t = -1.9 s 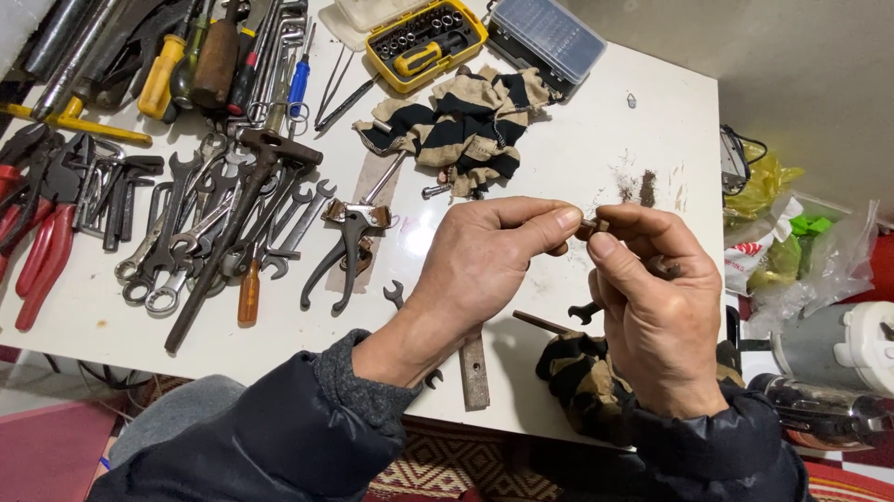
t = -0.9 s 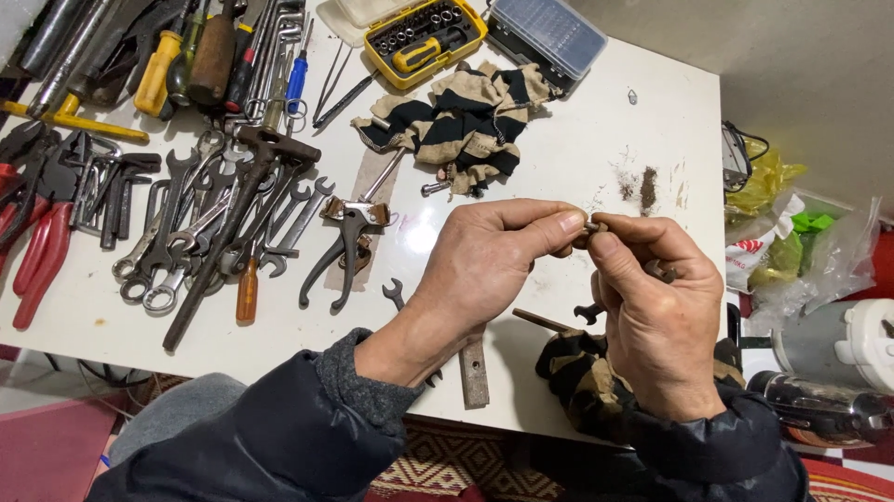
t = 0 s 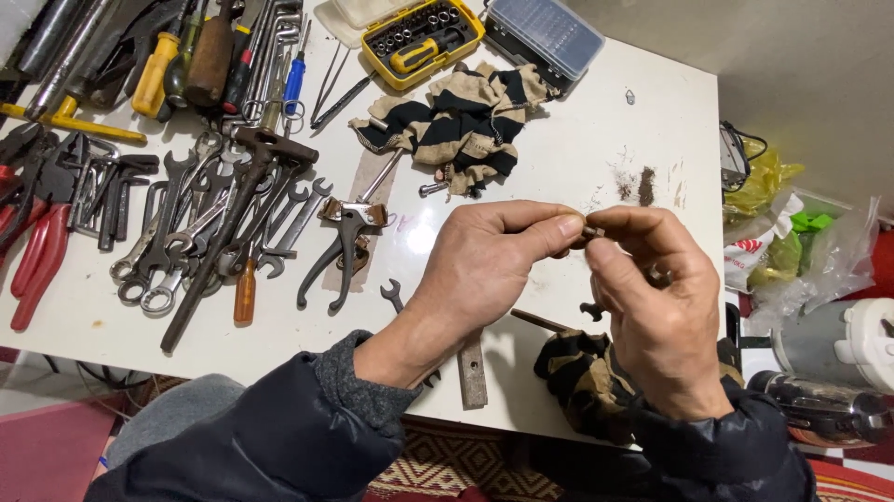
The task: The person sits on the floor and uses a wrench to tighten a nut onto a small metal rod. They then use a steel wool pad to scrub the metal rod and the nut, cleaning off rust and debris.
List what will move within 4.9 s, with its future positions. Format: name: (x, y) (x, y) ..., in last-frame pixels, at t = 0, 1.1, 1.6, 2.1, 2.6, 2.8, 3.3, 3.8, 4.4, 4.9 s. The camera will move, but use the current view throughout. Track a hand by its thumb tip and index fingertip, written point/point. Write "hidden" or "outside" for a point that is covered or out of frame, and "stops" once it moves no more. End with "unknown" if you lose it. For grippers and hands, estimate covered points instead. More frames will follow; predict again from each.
small rusty bolt: (592, 231) (596, 230) (597, 234) (615, 228) (582, 248) (564, 261) (564, 262) (561, 265) (570, 260) (576, 252)
dark open-end wrench: (595, 310) (586, 314) (586, 315) (589, 315) (598, 325) (602, 329) hidden hidden (605, 336) (606, 327)
dark L-shaped hex key: hidden hidden hidden (500, 313) (497, 314) (489, 323) (483, 329) (476, 334) (486, 325) (491, 322)
left hand: (578, 224)/(586, 217) (580, 228)/(589, 224) (586, 236)/(592, 226) (555, 221)/(577, 234) (555, 222)/(558, 243) (563, 233)/(566, 251) (563, 240)/(562, 265) (562, 257)/(561, 268) (567, 243)/(563, 260) (570, 236)/(563, 256)
right hand: (594, 245)/(595, 220) (606, 237)/(607, 206) (605, 239)/(600, 231) (625, 230)/(622, 220) (591, 252)/(589, 219) (572, 269)/(567, 249) (568, 267)/(588, 233) (574, 273)/(579, 259) (588, 267)/(579, 233) (602, 266)/(581, 230)

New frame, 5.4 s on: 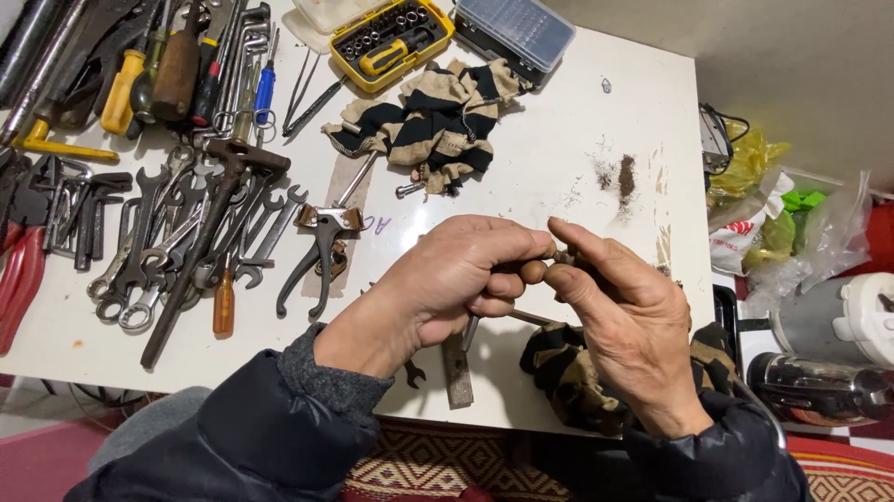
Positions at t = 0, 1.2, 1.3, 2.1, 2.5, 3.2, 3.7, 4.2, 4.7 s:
small rusty bolt: (560, 257) (554, 252) (552, 254) (552, 250) hidden hidden (525, 209) (556, 290) (531, 193)
dark open-end wrench: hidden (555, 302) (552, 305) (553, 283) (561, 279) (593, 280) (538, 289) (596, 253) (530, 258)
dark L-shaped hex key: (471, 328) (487, 334) (487, 334) (489, 335) hidden hidden hidden (509, 257) (474, 182)
left hand: (549, 243)/(531, 263) (545, 228)/(548, 248) (547, 227)/(547, 250) (542, 225)/(545, 251) (537, 224)/(534, 222) (577, 253)/(576, 267) (510, 185)/(507, 180) (558, 262)/(556, 263) (512, 168)/(519, 176)
right hand: (555, 273)/(558, 222) (549, 281)/(541, 241) (548, 281)/(538, 255) (546, 277)/(541, 241) (572, 333)/(551, 322) (582, 229)/(571, 222) (523, 378)/(522, 333) (640, 171)/(624, 184) (499, 322)/(522, 255)

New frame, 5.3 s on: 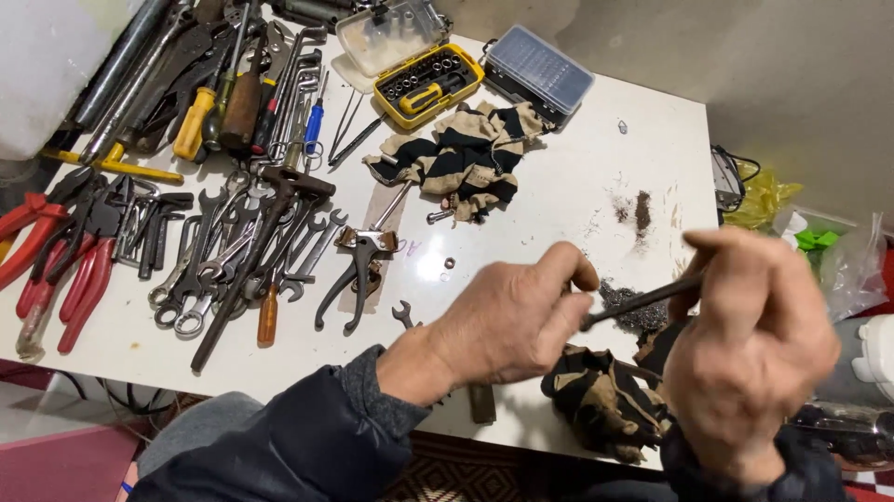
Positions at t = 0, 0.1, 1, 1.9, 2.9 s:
small rusty bolt: hidden hidden (567, 234) (599, 244) (570, 253)
dark open-end wrench: (645, 300) (645, 293) (551, 305) (578, 306) (566, 310)
dark L-shaped hex key: hidden hidden hidden (542, 254) (514, 290)
silver cylindrical sleeve nut: hidden hidden hidden (575, 243) (547, 252)
left hand: (583, 295)/(582, 288) (595, 308)/(598, 292) (551, 205)/(550, 213) (578, 254)/(587, 229) (553, 201)/(559, 242)
right hand: (740, 250)/(693, 243) (745, 192)/(716, 196) (509, 397)/(536, 333) (564, 324)/(604, 255) (553, 328)/(580, 263)

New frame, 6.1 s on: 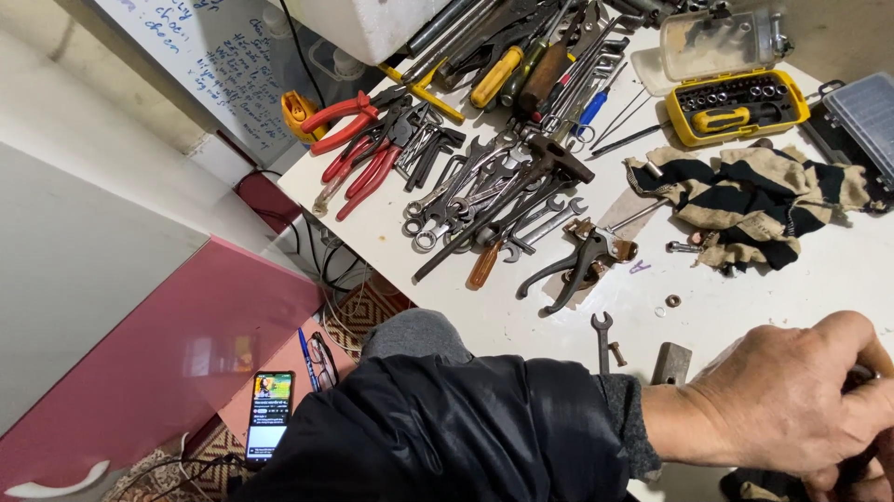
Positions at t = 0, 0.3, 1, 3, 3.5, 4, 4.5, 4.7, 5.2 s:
black L-shaped hex key: hidden hidden hidden hidden hidden (445, 140) (671, 357) (683, 382) (684, 385)
silver cylindrical sleeve nut: hidden hidden (838, 378) hidden hidden (809, 394) (769, 383) (765, 385) (767, 390)
left hand: (888, 383)/(879, 380) outside/(881, 388) (823, 353)/(838, 370) (435, 163)/(447, 160) (438, 164)/(442, 158) (443, 124)/(459, 118) (701, 349)/(712, 340) (723, 368)/(734, 360) (734, 374)/(752, 370)

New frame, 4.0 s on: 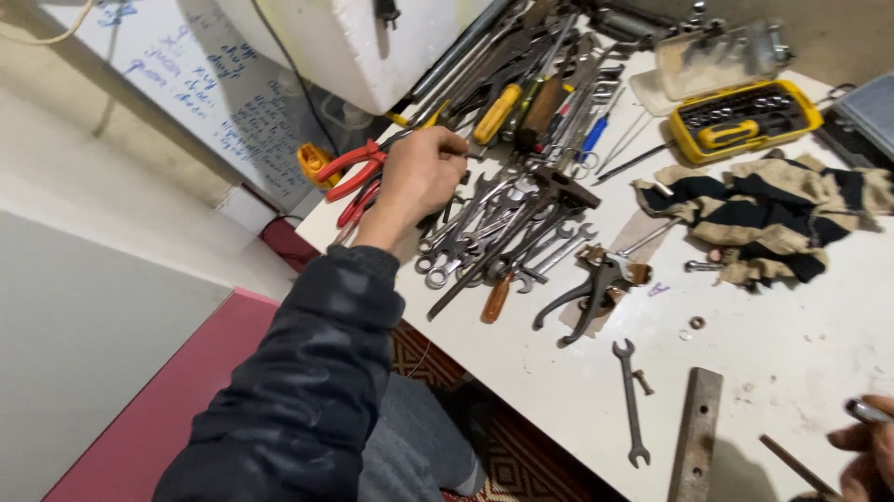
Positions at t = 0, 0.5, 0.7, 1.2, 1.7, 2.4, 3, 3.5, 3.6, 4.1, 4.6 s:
small rusty bolt: hidden hidden hidden hidden hidden hidden (827, 393) (851, 418) (852, 422) (866, 424) (878, 421)
dark open-end wrench: hidden hidden outside outside outside outside (842, 496) outside outside (880, 499) (884, 475)
black L-shaped hex key: (454, 174) (698, 380) (715, 407) (716, 409) (715, 419) (743, 385) (712, 427) (722, 435) (720, 437) (720, 445) (731, 453)
silver cylindrical sleeve nut: (866, 411) (812, 403) (807, 406) (811, 411) (805, 411) (811, 412) (801, 387) hidden hidden hidden hidden
left hand: (451, 160)/(466, 153) (728, 371)/(740, 360) (755, 390)/(768, 380) (768, 395)/(788, 390) (762, 400)/(785, 391) (801, 400)/(811, 404) (805, 376)/(806, 384) (843, 396)/(830, 429) (846, 394)/(826, 441) (862, 407)/(845, 439) (872, 386)/(855, 430)
right hand: (886, 419)/(861, 403) (841, 419)/(809, 387) (837, 420)/(802, 392) (834, 423)/(799, 397) (833, 426)/(802, 400) (826, 432)/(790, 396) (869, 431)/(839, 376) (887, 449)/(856, 400) (893, 450)/(856, 402) (891, 450)/(856, 397) (868, 463)/(862, 416)

